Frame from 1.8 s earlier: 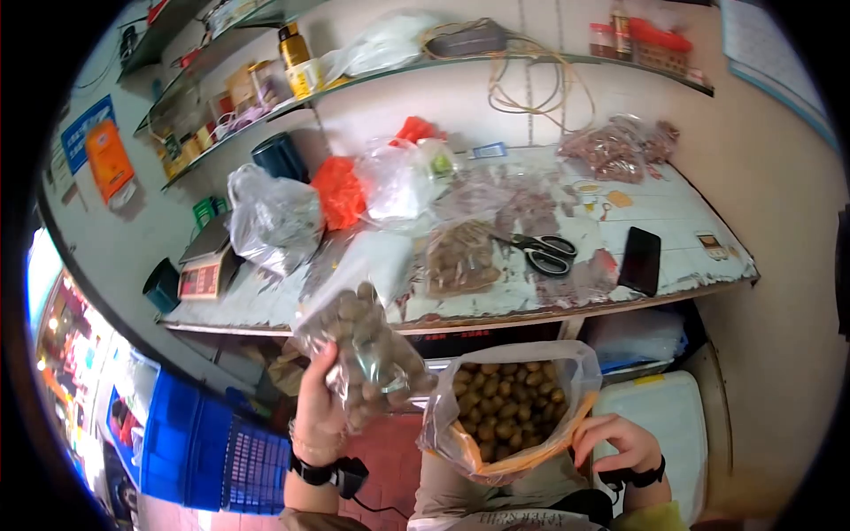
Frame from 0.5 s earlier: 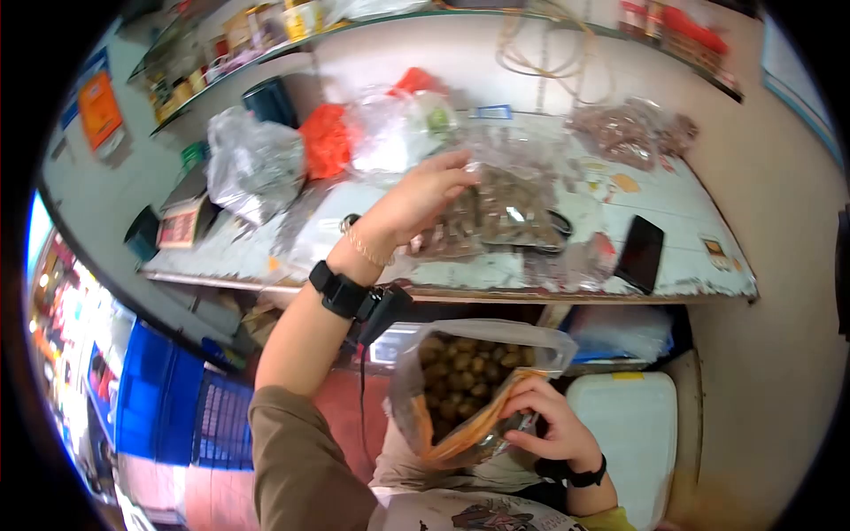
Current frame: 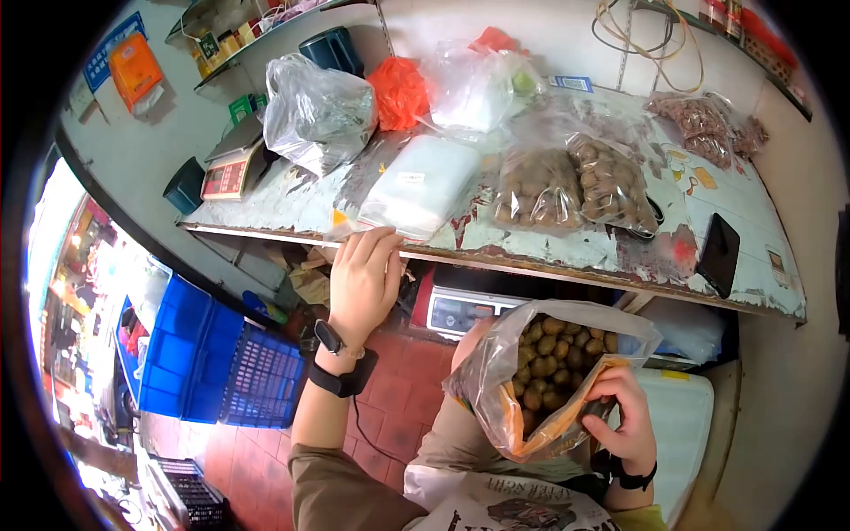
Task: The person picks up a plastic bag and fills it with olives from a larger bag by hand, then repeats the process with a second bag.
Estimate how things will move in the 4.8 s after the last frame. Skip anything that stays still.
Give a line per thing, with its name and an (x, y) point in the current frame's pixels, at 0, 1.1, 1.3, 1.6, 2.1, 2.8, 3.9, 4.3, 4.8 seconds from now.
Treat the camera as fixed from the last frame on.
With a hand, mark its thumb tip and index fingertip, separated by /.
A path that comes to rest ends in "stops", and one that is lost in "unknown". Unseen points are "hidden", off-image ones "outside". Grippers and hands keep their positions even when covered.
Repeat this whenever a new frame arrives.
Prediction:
clear zip bag: hidden (402, 189) (406, 190) (410, 186) (545, 376) (553, 343) (549, 334) (550, 331) (563, 328)
left hand: (398, 253)/(398, 241) (381, 226)/(383, 220) (411, 229)/(410, 228) (420, 226)/(428, 213) (446, 428)/(435, 423) (476, 352)/(486, 346) (598, 409)/(586, 388) (591, 393)/(589, 385) (592, 403)/(582, 395)
right hand: (581, 416)/(589, 395) (578, 411)/(585, 393) (576, 409)/(584, 393) (574, 410)/(582, 395) (579, 407)/(588, 392) (619, 388)/(615, 370) (609, 385)/(607, 379) (610, 387)/(606, 382) (596, 393)/(597, 385)

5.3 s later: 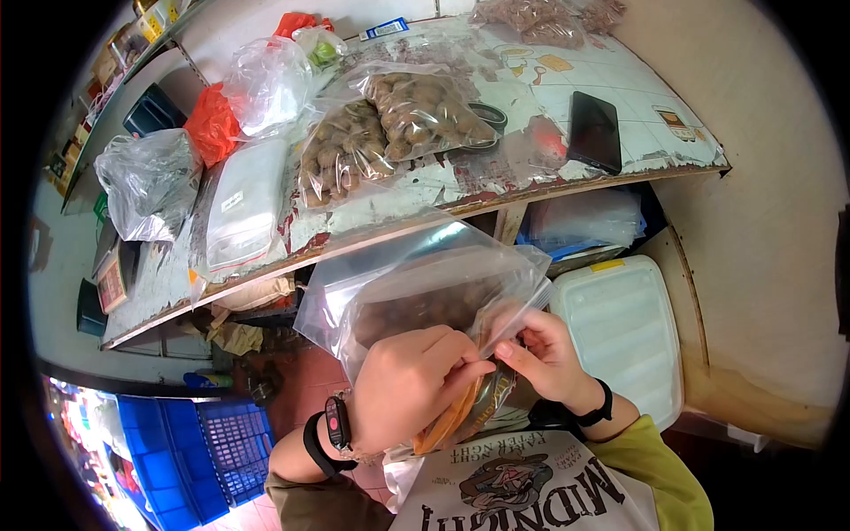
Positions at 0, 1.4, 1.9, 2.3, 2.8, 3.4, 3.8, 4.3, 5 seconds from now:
clear zip bag: (416, 292) (414, 298) (408, 302) (412, 296) (417, 297) (419, 283) (442, 313) (414, 312) (410, 310)
left hand: (489, 369)/(466, 358) (485, 367)/(457, 340) (475, 362)/(462, 365) (466, 360)/(449, 364) (458, 352)/(457, 330) (465, 371)/(481, 337) (443, 371)/(456, 330) (440, 381)/(431, 370) (457, 431)/(478, 402)
right hand: (493, 344)/(490, 338) (491, 346)/(486, 341) (485, 358)/(483, 352) (483, 353)/(481, 346) (484, 346)/(483, 344) (494, 335)/(494, 342) (557, 316)/(499, 338) (473, 355)/(481, 347) (481, 367)/(482, 364)

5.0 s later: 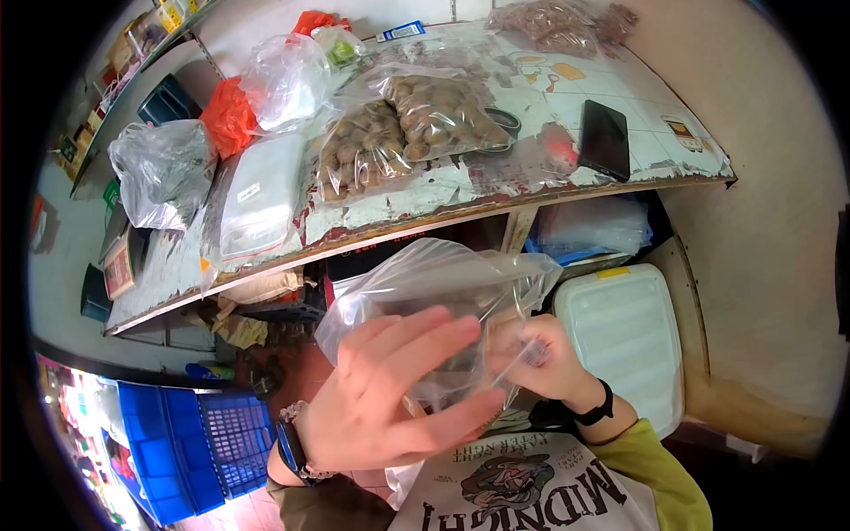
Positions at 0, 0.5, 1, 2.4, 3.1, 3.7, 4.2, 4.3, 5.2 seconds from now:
clear zip bag: (425, 303) (427, 318) (427, 299) (389, 409) (403, 391) (479, 429) (486, 426) (482, 422) (472, 423)
left hand: (467, 421)/(493, 388) (344, 351)/(346, 336) (451, 371)/(432, 364) (318, 364)/(291, 342) (354, 436)/(345, 430) (425, 459)/(455, 451) (440, 432)/(446, 430) (435, 429)/(441, 427) (440, 441)/(441, 436)
right hand: (490, 362)/(491, 359) (505, 345)/(497, 345) (488, 341)/(488, 348) (498, 337)/(509, 363) (503, 327)/(510, 358) (486, 320)/(486, 344) (471, 353)/(472, 337) (456, 341)/(449, 323) (463, 348)/(436, 327)

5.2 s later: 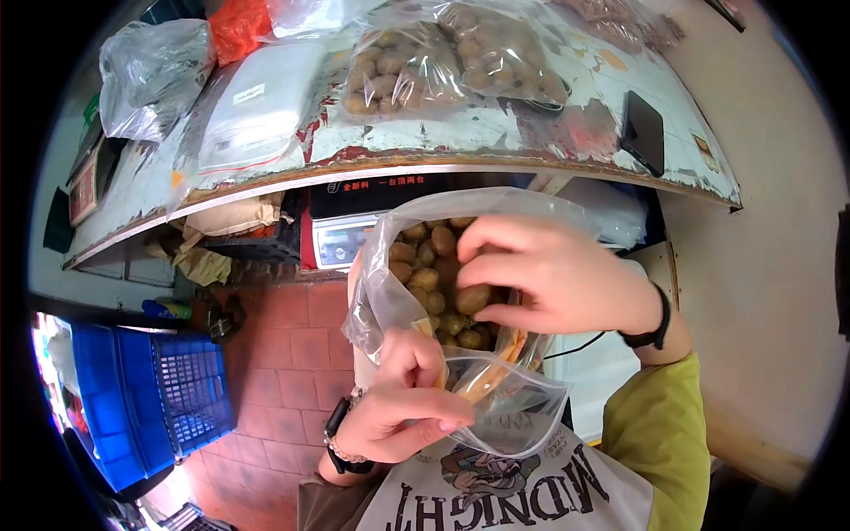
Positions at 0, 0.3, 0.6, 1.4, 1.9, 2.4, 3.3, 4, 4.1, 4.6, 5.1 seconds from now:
clear zip bag: (506, 404) (505, 403) (506, 410) (499, 401) (502, 399) (502, 403) (490, 413) (504, 413) (502, 410) (507, 408) (506, 404)
green-brown olive: (473, 299) (487, 388) (499, 404) (495, 424) hidden hidden hidden hidden hidden hidden hidden
left hand: (466, 424)/(467, 417) (468, 421)/(468, 412) (466, 432)/(471, 427) (460, 424)/(467, 417) (466, 421)/(472, 414) (462, 422)/(467, 418) (461, 429)/(460, 427) (461, 441)/(469, 439) (468, 435)/(475, 429) (470, 429)/(473, 421) (467, 419)/(472, 417)
right hand: (495, 314)/(473, 285) (522, 388)/(486, 360) (479, 263)/(447, 240) (498, 368)/(471, 327) (462, 322)/(406, 276) (458, 325)/(419, 308) (505, 418)/(458, 382) (488, 300)/(462, 253) (486, 308)/(449, 263) (486, 331)/(460, 316) (488, 311)/(467, 301)

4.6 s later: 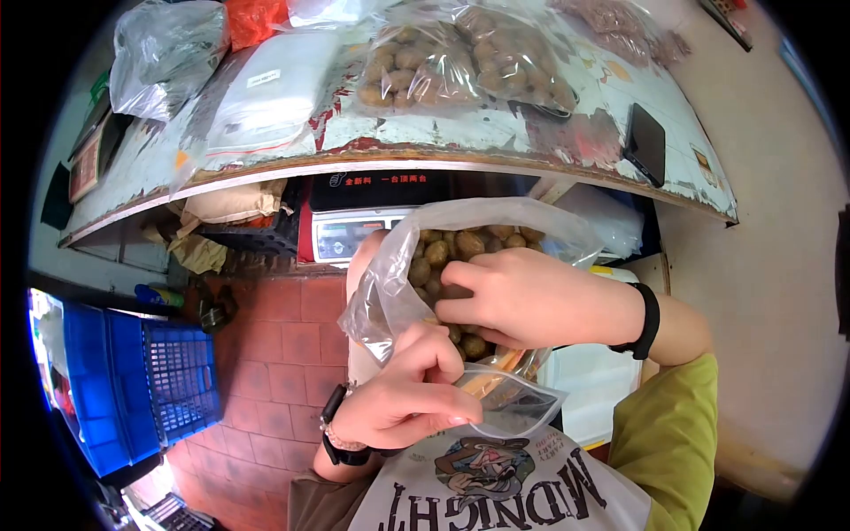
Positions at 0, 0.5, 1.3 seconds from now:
clear zip bag: (509, 402) (507, 399) (494, 416)
small handful of olives: hidden (473, 307) (491, 408)
right hand: (487, 327)/(462, 311) (489, 308)/(470, 297) (506, 429)/(468, 408)

